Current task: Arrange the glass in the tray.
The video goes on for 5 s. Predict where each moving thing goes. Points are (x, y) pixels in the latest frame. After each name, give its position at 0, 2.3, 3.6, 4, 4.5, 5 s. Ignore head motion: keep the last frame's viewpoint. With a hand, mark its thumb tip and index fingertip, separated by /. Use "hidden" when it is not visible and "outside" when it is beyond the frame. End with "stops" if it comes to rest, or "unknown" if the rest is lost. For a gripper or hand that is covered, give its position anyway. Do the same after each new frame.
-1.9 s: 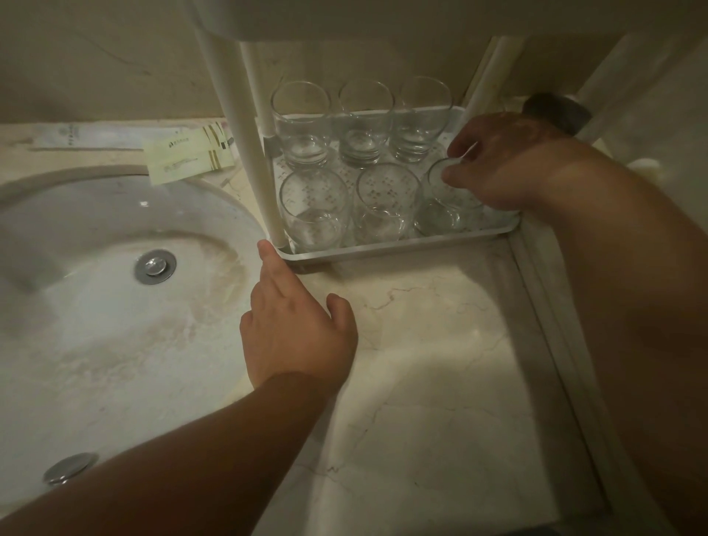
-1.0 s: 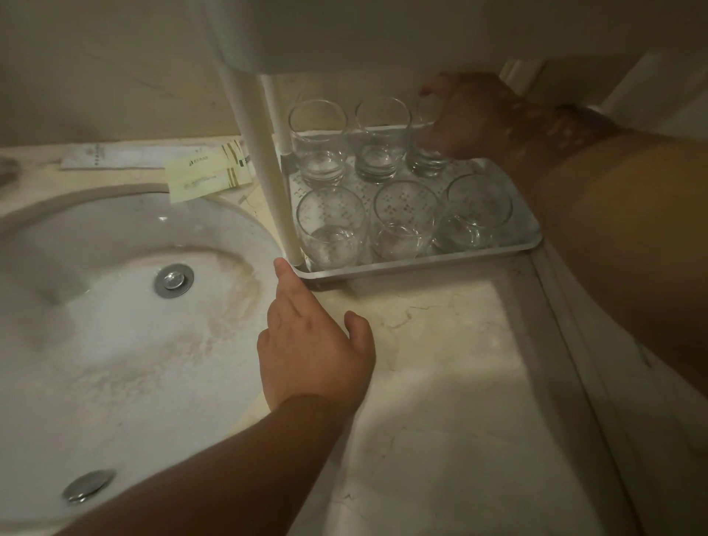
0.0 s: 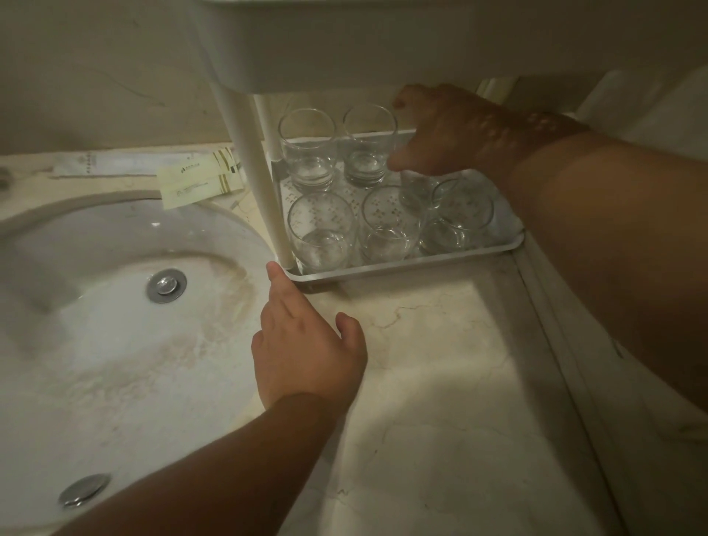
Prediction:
clear drinking glass: (419, 186) (419, 186) (419, 186) (426, 183) (426, 178) (431, 170)
clear drinking glass: (310, 148) hidden (315, 181) stops

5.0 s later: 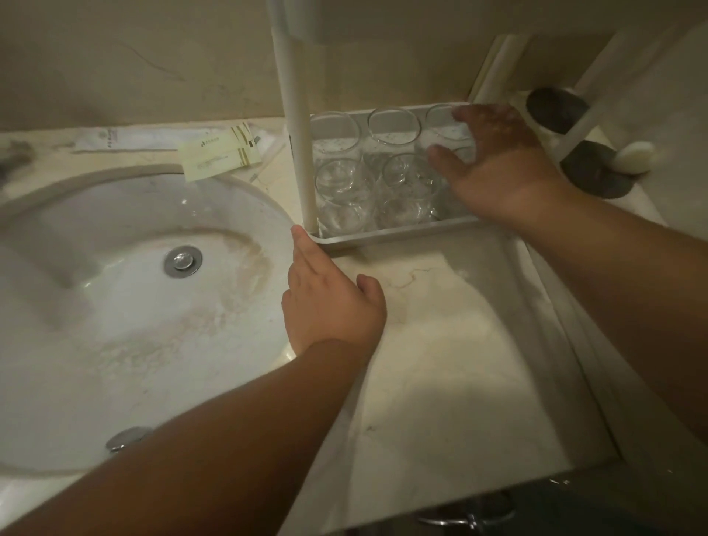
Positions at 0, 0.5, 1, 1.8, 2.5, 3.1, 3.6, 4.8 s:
left hand: (360, 277)/(298, 223) (336, 297)/(288, 213) (236, 233)/(105, 1) unknown
right hand: (429, 144)/(454, 109) (460, 196)/(489, 144) (410, 188)/(486, 34) outside outside outside outside outside

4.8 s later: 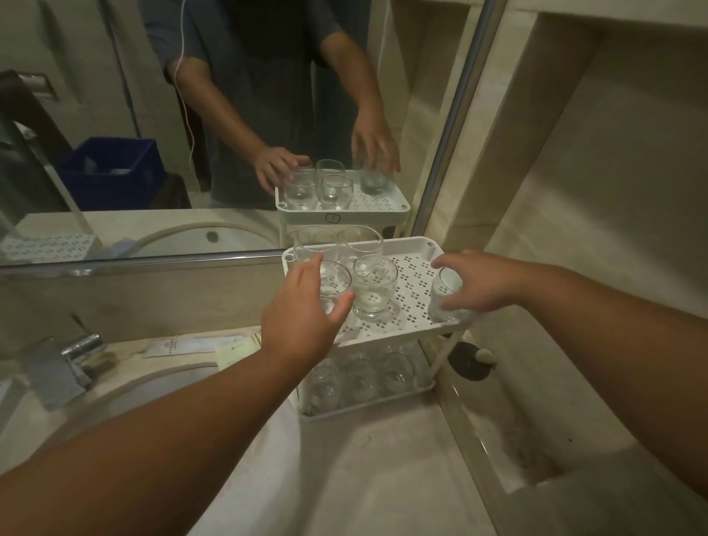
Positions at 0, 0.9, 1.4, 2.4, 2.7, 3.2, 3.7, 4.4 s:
clear drinking glass: (363, 245) (355, 244) (387, 248) (420, 241) stops
clear drinking glass: (333, 291) (334, 289) (334, 288) (334, 288) (334, 290) (338, 301) (336, 311) (334, 311)
left hand: (350, 288)/(316, 250) (349, 287)/(316, 250) (349, 287)/(316, 248) (349, 288)/(315, 250) (349, 289)/(316, 251) (356, 304)/(331, 255) (357, 310)/(347, 268) (342, 260)/(313, 218)
right hand: (438, 302)/(429, 259) (345, 247)/(338, 227) (376, 243)/(370, 226) (382, 258)/(361, 222) (362, 293)/(371, 252) (370, 300)/(377, 254) (372, 298)/(388, 251) (368, 287)/(399, 249)

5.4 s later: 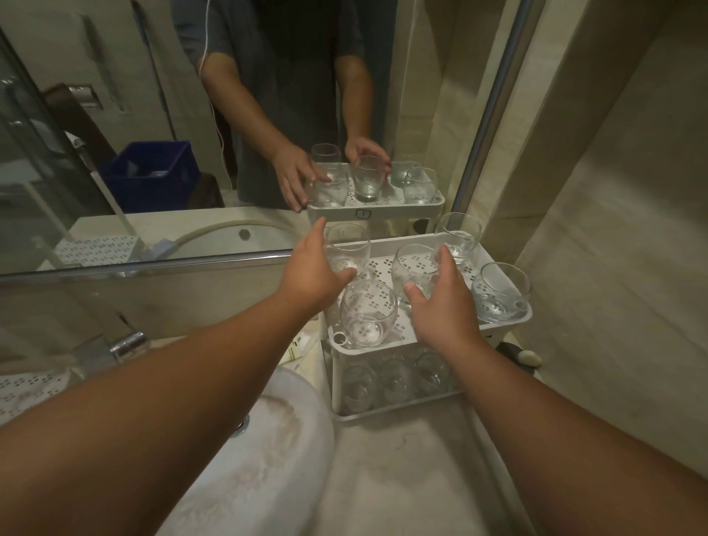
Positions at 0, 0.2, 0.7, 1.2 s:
left hand: (355, 269)/(319, 216) (344, 275)/(310, 233) (325, 275)/(305, 246) (267, 341)/(246, 301)
right hand: (407, 281)/(444, 242) (408, 278)/(445, 241) (410, 284)/(453, 240) (422, 289)/(441, 245)

